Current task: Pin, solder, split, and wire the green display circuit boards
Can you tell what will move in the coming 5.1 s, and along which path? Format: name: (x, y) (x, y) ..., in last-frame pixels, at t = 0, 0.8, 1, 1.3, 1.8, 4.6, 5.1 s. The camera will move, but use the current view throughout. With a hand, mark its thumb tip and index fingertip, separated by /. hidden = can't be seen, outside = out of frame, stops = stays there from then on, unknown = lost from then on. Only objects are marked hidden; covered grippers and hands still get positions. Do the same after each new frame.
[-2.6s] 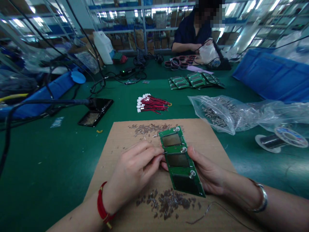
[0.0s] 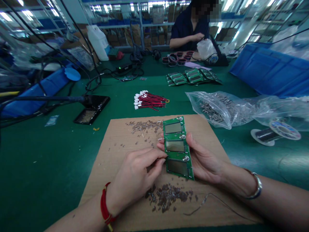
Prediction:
green display circuit board panel: (177, 148) (175, 150) (176, 150) (190, 140) (171, 173) (178, 167) (178, 167)
strand of solder wire: (210, 193) (210, 193) (210, 193) (210, 193) (210, 193) outside outside
left hand: (163, 161)/(170, 159) (165, 161)/(171, 160) (165, 163)/(170, 161) (135, 140)/(135, 142) (132, 130)/(132, 134) unknown
right hand: (185, 133)/(164, 137) (183, 138)/(164, 138) (184, 138)/(164, 139) (199, 164)/(171, 128) (178, 170)/(157, 169) (194, 208)/(191, 214) (194, 207)/(192, 213)

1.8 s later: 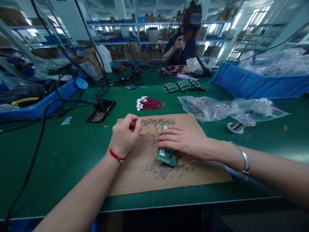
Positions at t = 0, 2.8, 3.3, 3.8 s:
blue-handled soldering iron: (89, 102) hidden hidden (133, 180)
strand of solder wire: (196, 162) (237, 175) stops
right hand: (173, 148)/(158, 147) (184, 168)/(182, 171) (184, 168)/(182, 171) (189, 166)/(188, 169)

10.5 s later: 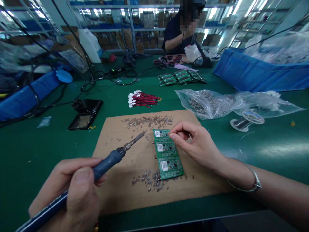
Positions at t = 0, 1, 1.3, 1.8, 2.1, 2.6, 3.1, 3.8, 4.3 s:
blue-handled soldering iron: (101, 169) (126, 169) (126, 169) (126, 169) (126, 169) (126, 169) (125, 169) (98, 165) (75, 162)
strand of solder wire: (212, 171) (200, 169) (200, 169) (200, 169) (200, 169) (200, 170) (205, 168) (208, 166) hidden
left hand: (91, 163)/(102, 162) (119, 168)/(125, 166) (119, 168)/(125, 165) (120, 169)/(126, 166) (120, 169)/(125, 166) (121, 169)/(126, 166) (117, 171)/(123, 165) unknown
right hand: (171, 136)/(171, 139) (166, 140)/(167, 144) (166, 141)/(167, 144) (165, 140)/(167, 144) (165, 140)/(166, 143) (164, 140)/(165, 143) (167, 134)/(168, 137) (169, 133)/(169, 135) (182, 118)/(182, 125)

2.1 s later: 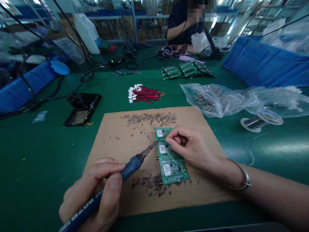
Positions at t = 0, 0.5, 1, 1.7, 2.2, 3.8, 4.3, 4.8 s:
green display circuit board panel: (170, 155) (170, 155) (170, 155) (170, 155) (170, 155) (170, 155) (172, 152) (149, 164)
blue-handled soldering iron: (123, 175) (124, 175) (122, 175) (89, 172) (61, 169) outside (176, 168) (100, 179)
strand of solder wire: (208, 175) (208, 176) (213, 174) (218, 172) hidden hidden hidden outside
right hand: (168, 140)/(169, 144) (167, 141)/(168, 144) (171, 134)/(171, 137) (173, 133)/(173, 135) (189, 117)/(188, 124) (207, 138)/(200, 124) (211, 124)/(206, 125) (212, 169)/(202, 136)

